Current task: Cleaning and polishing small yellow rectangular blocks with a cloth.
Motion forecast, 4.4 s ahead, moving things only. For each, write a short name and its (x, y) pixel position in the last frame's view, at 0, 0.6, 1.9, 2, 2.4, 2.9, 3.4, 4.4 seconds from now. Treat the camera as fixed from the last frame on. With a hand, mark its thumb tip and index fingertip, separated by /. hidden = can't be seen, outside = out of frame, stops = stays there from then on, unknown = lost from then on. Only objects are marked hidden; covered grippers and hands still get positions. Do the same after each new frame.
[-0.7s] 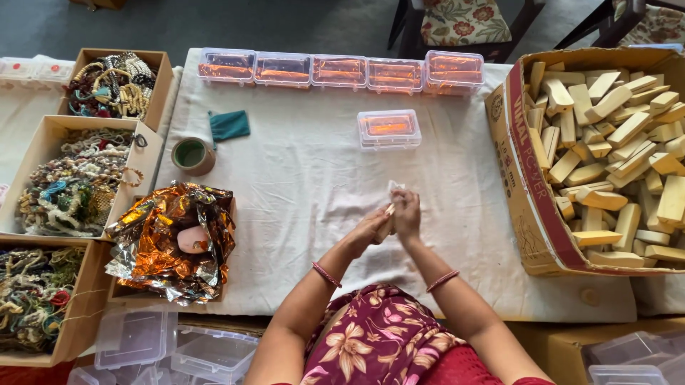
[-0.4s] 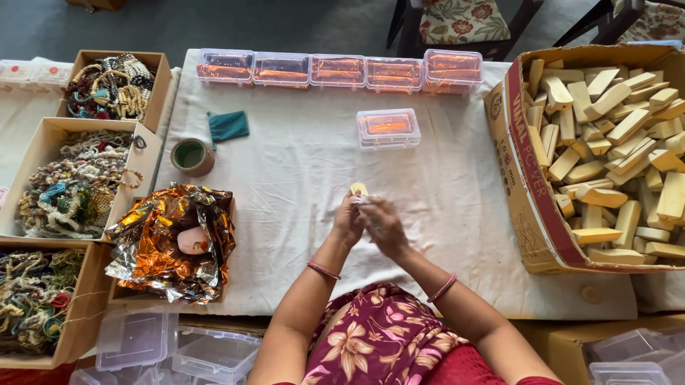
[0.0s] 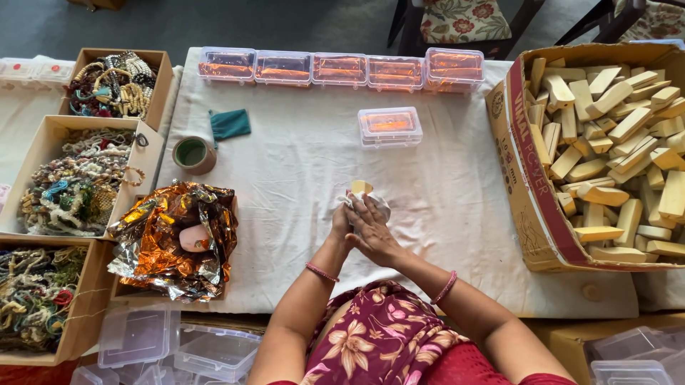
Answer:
small yellow rectangular block: (361, 196) (370, 193) (341, 197) (356, 200) (372, 218) (371, 222) (380, 212) (368, 191)
small white cloth: (370, 206) (371, 202) (356, 225) (351, 218) (373, 190) (393, 209) (390, 179) (372, 238)
left hand: (349, 196)/(368, 191) (358, 188)/(376, 189) (331, 187)/(329, 179) (346, 191)/(358, 192) (370, 204)/(379, 202) (365, 204)/(376, 205) (379, 200)/(386, 193) (371, 189)/(360, 174)
right hand: (345, 237)/(344, 205) (372, 219)/(378, 192) (366, 233)/(358, 222) (359, 227)/(352, 213) (376, 199)/(379, 185) (401, 185)/(395, 195) (388, 189)/(392, 178) (377, 218)/(365, 215)

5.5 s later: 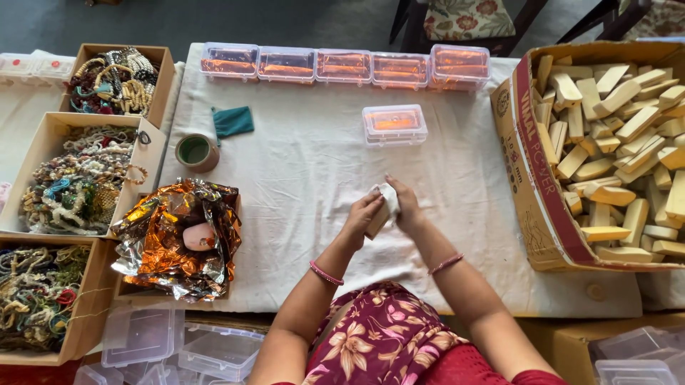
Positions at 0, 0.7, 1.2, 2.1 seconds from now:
small yellow rectangular block: (378, 219) (380, 205) (373, 214) hidden
small white cloth: (389, 200) (393, 198) (378, 190) (393, 201)
left hand: (381, 198)/(386, 193) (384, 196)/(380, 183) (366, 192)/(375, 178) (373, 207)/(372, 185)
right hand: (387, 178)/(380, 186) (398, 177)/(389, 180) (379, 175)/(378, 161) (394, 182)/(405, 169)

